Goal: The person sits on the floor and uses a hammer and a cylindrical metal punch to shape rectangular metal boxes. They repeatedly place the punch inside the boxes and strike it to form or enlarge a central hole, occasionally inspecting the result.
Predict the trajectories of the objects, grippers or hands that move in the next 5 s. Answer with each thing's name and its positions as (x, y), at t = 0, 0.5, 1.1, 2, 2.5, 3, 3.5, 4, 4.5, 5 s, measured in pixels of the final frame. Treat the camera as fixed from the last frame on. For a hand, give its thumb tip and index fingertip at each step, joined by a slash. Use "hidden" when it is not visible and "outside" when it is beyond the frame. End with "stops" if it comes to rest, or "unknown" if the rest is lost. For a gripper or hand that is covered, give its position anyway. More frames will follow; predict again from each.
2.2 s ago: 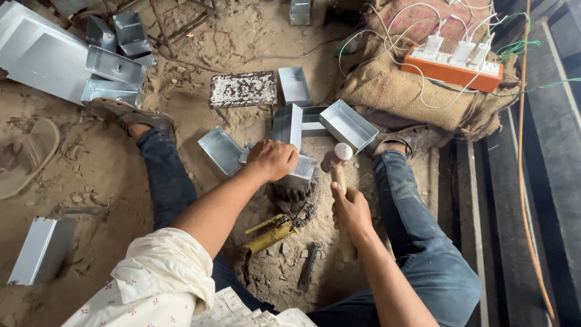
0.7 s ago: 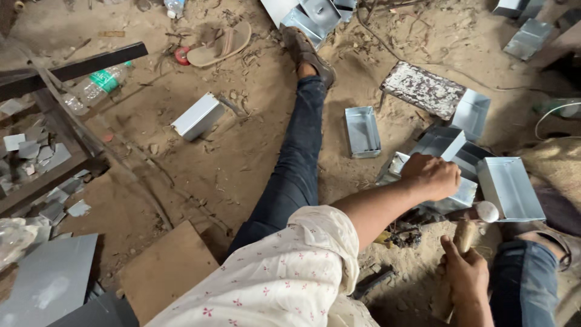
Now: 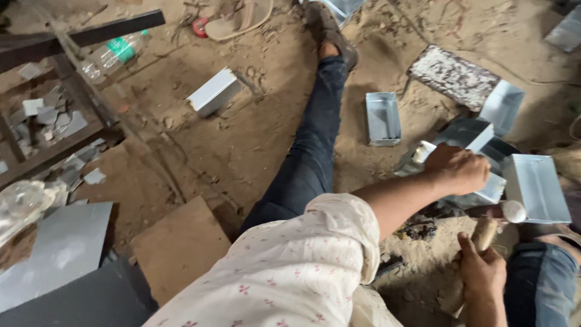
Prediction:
wooden-handled hammer: (481, 240) (487, 246) (479, 243) (493, 249) (513, 257) (521, 258) (519, 253) (501, 239) (506, 241) (508, 238)
rectangular sheet-metal box: (461, 179) (467, 182) (455, 177) (436, 180) (442, 180) (440, 184) (439, 183) (440, 183) (440, 180) (444, 181)
left hand: (488, 166)/(478, 176) (485, 183)/(480, 188) (490, 196)/(485, 200) (472, 176)/(456, 177) (472, 179)/(453, 181) (473, 182)/(453, 182) (471, 183)/(451, 181) stops
right hand: (461, 234)/(463, 247) (460, 237)/(463, 247) (447, 224)/(450, 235) (481, 241)/(471, 254) (509, 249)/(489, 264) (516, 249)/(493, 256) (514, 243)/(492, 254) (498, 231)/(482, 243) (506, 233)/(485, 247) (503, 233)/(484, 247)

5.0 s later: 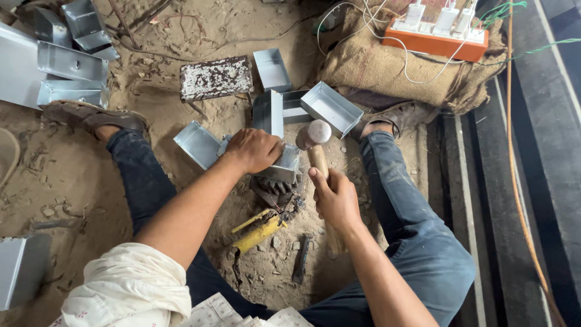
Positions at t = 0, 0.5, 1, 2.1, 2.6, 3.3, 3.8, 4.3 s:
wooden-handled hammer: (320, 169) (328, 167) (324, 175) (337, 172) (317, 177) (321, 167) (315, 162) (318, 161)
rectangular sheet-metal box: (266, 158) (266, 155) (259, 153) (267, 145) (265, 140) stops
left hand: (284, 144)/(269, 155) (284, 144)/(273, 151) (276, 131)/(269, 143) (291, 163)/(285, 166) (292, 159)/(284, 163) (296, 161)/(285, 164) (292, 159)/(280, 166) (293, 161)/(280, 170)
right hand: (312, 170)/(316, 186) (318, 169)/(321, 185) (318, 173)/(322, 190) (334, 172)/(331, 186) (309, 181)/(319, 195) (311, 171)/(315, 184) (309, 167)/(311, 178) (309, 167)/(309, 176)

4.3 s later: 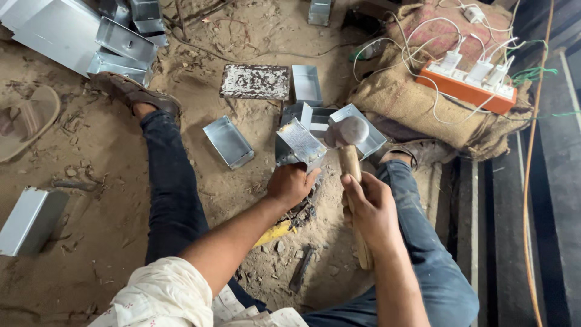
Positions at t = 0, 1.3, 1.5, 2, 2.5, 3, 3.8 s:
wooden-handled hammer: (351, 173) (335, 192) (358, 189) (375, 192) (368, 183) (340, 173) (340, 156)
rectangular sheet-metal box: (300, 147) (297, 144) (296, 146) (291, 161) (289, 157) (291, 159) (292, 161)
left hand: (319, 170)/(303, 177) (315, 173)/(305, 176) (314, 174)/(302, 178) (263, 147)/(276, 154) (264, 121)/(284, 129) (268, 123)/(286, 130) (269, 125)/(285, 134)
right hand: (343, 176)/(339, 186) (334, 198)/(330, 205) (355, 187)/(348, 199) (366, 185)/(361, 198) (368, 186)/(355, 195) (338, 174)/(332, 187) (340, 157)/(330, 169)

